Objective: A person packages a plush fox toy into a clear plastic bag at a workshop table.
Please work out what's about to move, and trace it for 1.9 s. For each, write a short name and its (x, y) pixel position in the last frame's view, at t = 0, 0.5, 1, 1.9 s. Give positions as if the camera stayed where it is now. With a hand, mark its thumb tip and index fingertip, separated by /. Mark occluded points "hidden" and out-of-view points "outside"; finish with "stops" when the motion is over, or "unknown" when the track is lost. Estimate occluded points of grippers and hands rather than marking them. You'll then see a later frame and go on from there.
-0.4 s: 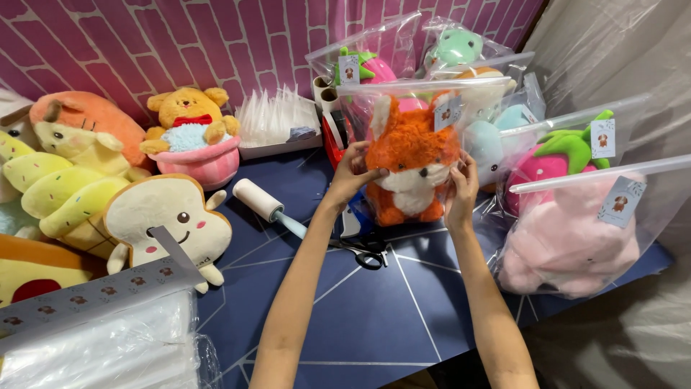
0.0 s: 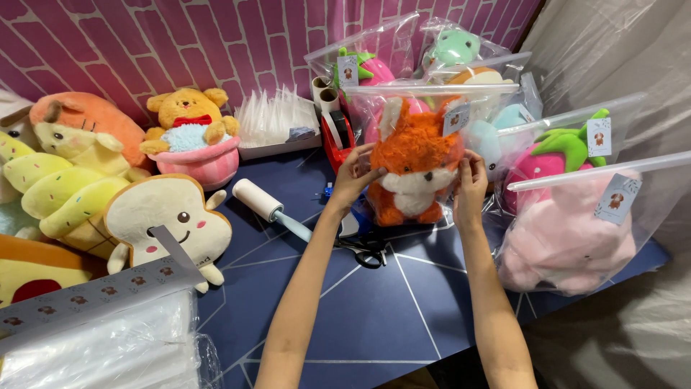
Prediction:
right hand: (464, 161)/(462, 153) (483, 155)/(484, 140) (474, 157)/(495, 142) (511, 129)/(495, 97)

